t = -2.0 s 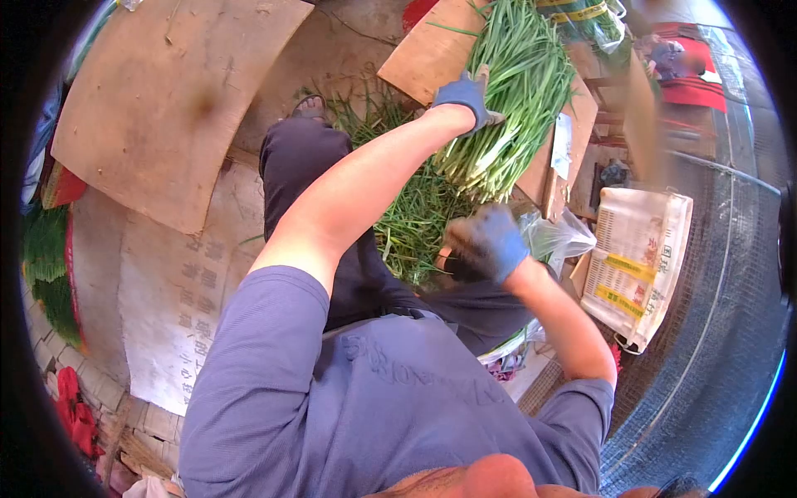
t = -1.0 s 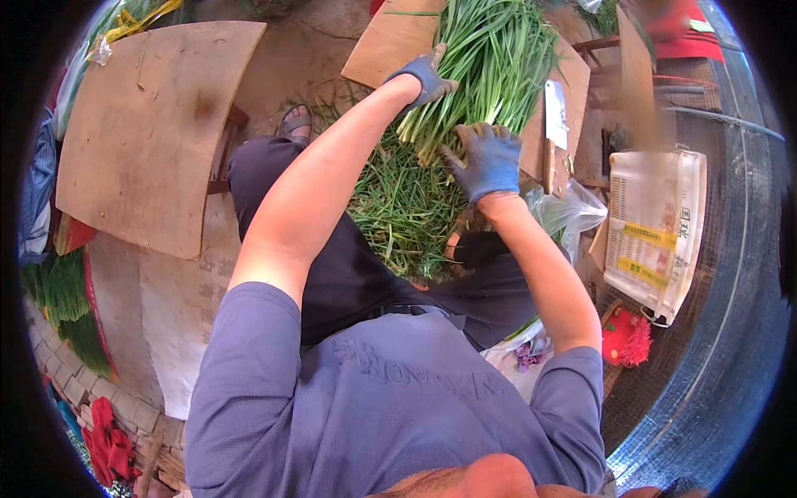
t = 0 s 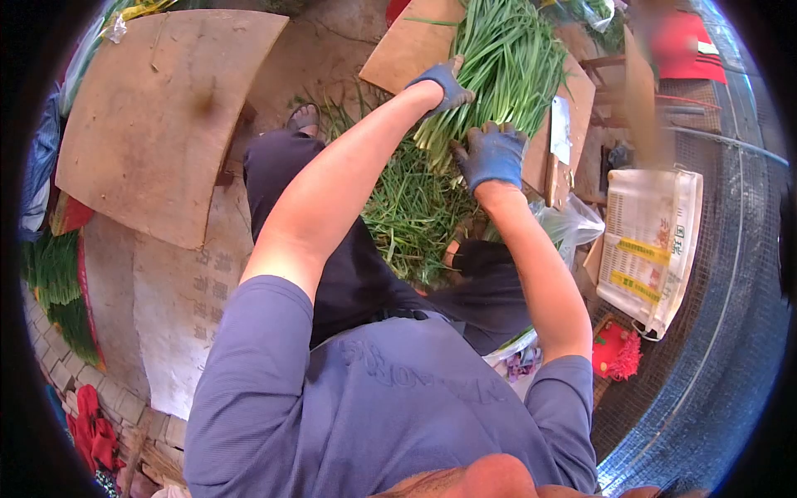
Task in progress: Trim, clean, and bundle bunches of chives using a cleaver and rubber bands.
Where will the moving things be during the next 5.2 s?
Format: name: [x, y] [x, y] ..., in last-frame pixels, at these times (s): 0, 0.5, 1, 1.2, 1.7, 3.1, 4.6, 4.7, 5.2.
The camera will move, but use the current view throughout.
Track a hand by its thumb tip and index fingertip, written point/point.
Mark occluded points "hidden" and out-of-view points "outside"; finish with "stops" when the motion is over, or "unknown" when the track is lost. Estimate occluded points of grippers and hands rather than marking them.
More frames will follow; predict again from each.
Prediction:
large bunch of green chives: [498, 77] [503, 82] [496, 79] [494, 77] [488, 79] [487, 77] [474, 84] [481, 84] [480, 82]
left hand: [473, 97]/[457, 54] [476, 98]/[457, 56] [482, 135]/[461, 123] [477, 138]/[460, 136] [475, 137]/[457, 138] [505, 135]/[516, 121] [462, 88]/[437, 65] [467, 88]/[438, 63] [485, 126]/[482, 82]
right hand: [459, 148]/[474, 143] [476, 118]/[481, 117] [482, 113]/[477, 118] [480, 114]/[481, 116] [503, 95]/[508, 98] [515, 137]/[506, 136] [474, 189]/[475, 195] [509, 168]/[511, 179] [477, 320]/[482, 314]

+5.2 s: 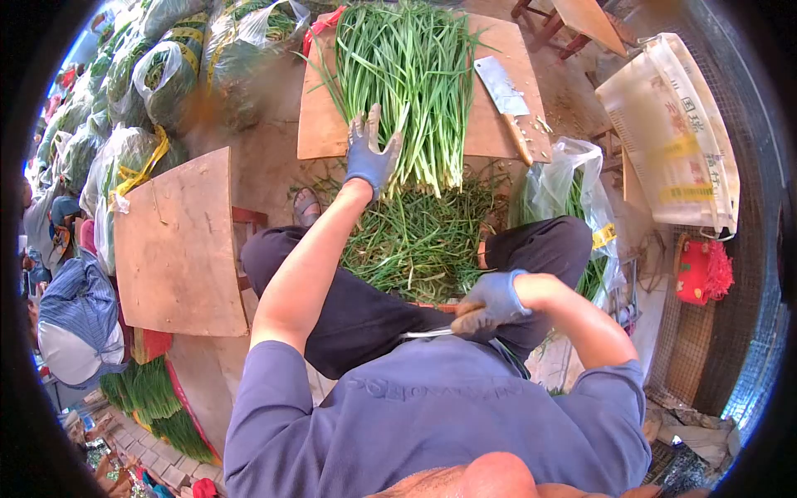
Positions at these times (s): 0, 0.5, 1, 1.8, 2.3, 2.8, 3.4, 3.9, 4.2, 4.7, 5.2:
left hand: [399, 138]/[373, 105] [413, 139]/[395, 101] [397, 136]/[386, 105] [390, 120]/[361, 94] [422, 114]/[365, 101] [400, 116]/[348, 110] [418, 125]/[373, 109] [297, 103]/[297, 104] [321, 107]/[317, 106] [326, 94]/[320, 94] [308, 110]/[310, 112]
right hand: [458, 315]/[473, 307] [441, 158]/[438, 151] [436, 155]/[442, 142] [452, 176]/[458, 170] [402, 144]/[447, 115] [439, 149]/[477, 126] [446, 166]/[466, 146] [473, 250]/[466, 247] [469, 256]/[463, 249] [469, 250]/[469, 244] [475, 257]/[466, 245]

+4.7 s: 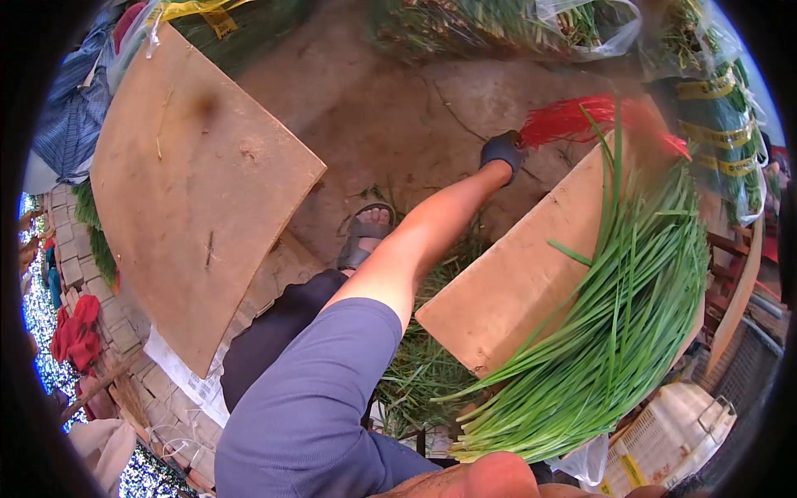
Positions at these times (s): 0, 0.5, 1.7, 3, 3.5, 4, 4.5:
single red twist tie: hidden [500, 141] [541, 126] [544, 250] [544, 126] [488, 191] outside
left hand: [526, 149]/[517, 135] [491, 154]/[489, 153] [491, 171]/[510, 168] [501, 278]/[493, 264] [466, 154]/[455, 141] [341, 216]/[326, 200] outside
right hand: [460, 429]/[465, 418] [457, 432]/[462, 420] [447, 440]/[454, 428] [442, 447]/[450, 430] [440, 444]/[447, 428] [438, 453]/[445, 435] outside

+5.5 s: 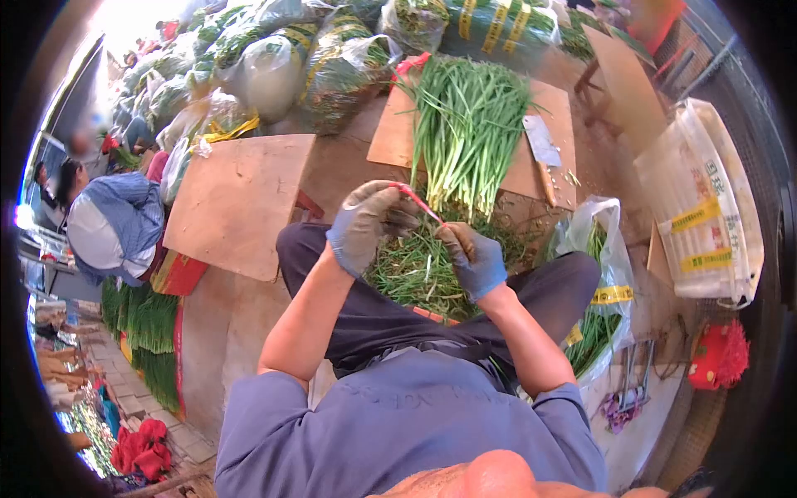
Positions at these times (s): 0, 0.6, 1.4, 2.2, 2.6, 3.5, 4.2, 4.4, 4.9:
single red twist tie: [420, 203] [421, 218] hidden hidden hidden [461, 133] [441, 141] stops
left hand: [391, 191]/[402, 193] [398, 201]/[401, 200] [396, 173]/[394, 174] [414, 148]/[412, 152] [422, 144]/[422, 146] [447, 138]/[443, 136] [438, 143]/[436, 140] stops
right hand: [443, 236]/[443, 230] [440, 241]/[440, 243] [503, 192]/[511, 195] [518, 175]/[521, 174] [521, 164]/[512, 163] [467, 135]/[469, 134] [445, 144]/[451, 145] stops

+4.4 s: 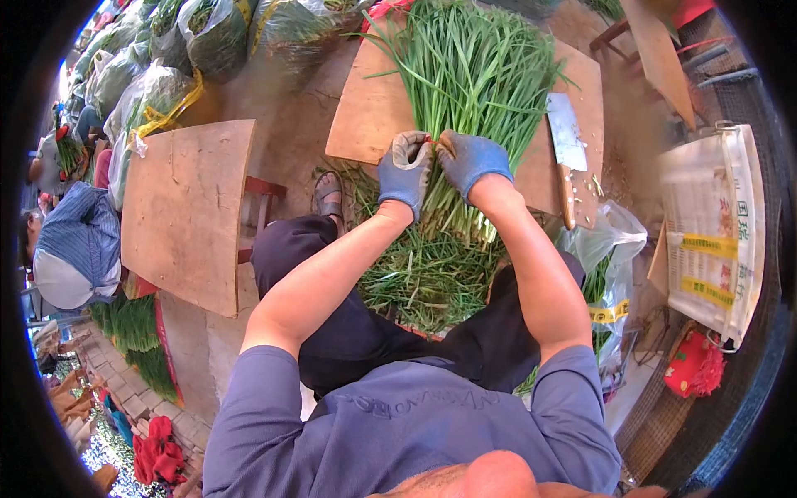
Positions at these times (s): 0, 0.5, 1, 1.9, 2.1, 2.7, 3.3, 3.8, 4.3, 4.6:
single red twist tie: [432, 141] [431, 145] [433, 144] [434, 144] [435, 145] [462, 145] [468, 147] [484, 155] [472, 153] [472, 151]
left hand: [428, 146]/[425, 136] [427, 152]/[422, 133] [428, 145]/[428, 136] [426, 145]/[430, 142] [426, 145]/[429, 140] [448, 135]/[446, 128] [473, 161]/[438, 118] [480, 182]/[429, 136] [444, 99]/[408, 113] [489, 90]/[461, 83]
right hand: [438, 148]/[447, 146] [438, 150]/[446, 147] [439, 148]/[443, 146] [440, 149]/[445, 147] [440, 150]/[444, 144] [464, 144]/[476, 132] [480, 134]/[478, 137] [526, 136]/[526, 139] [542, 128]/[525, 119] [515, 111]/[497, 108]

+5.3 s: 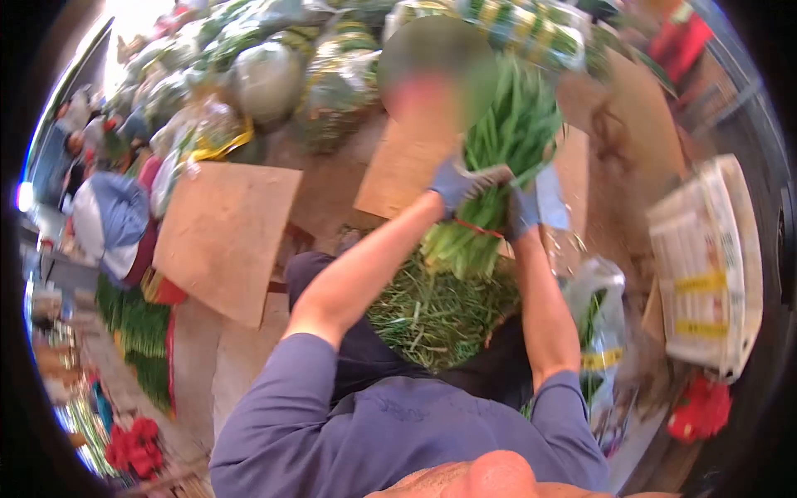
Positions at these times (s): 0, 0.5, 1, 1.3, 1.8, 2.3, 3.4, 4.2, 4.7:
large bunch of green chives: [496, 168] [500, 117] [499, 108] [493, 105] [499, 155] [490, 182] [500, 162] stops
single red twist tie: [479, 229] [478, 228] [475, 225] [472, 211] [466, 191] [470, 212] hidden hidden hidden
left hand: [501, 169]/[484, 147] [487, 154]/[487, 130] [492, 105]/[489, 91] [477, 76]/[477, 61] [534, 61]/[547, 66] [379, 223]/[382, 219] [459, 228]/[444, 171] [424, 207]/[424, 184] [434, 219]/[428, 175]
right hand: [499, 171]/[498, 166] [505, 177]/[518, 152] [483, 148]/[494, 120] [480, 127]/[500, 96] [545, 119]/[527, 116] [551, 212]/[555, 206] [466, 183]/[460, 191] [433, 165]/[429, 168] [446, 142]/[443, 155]

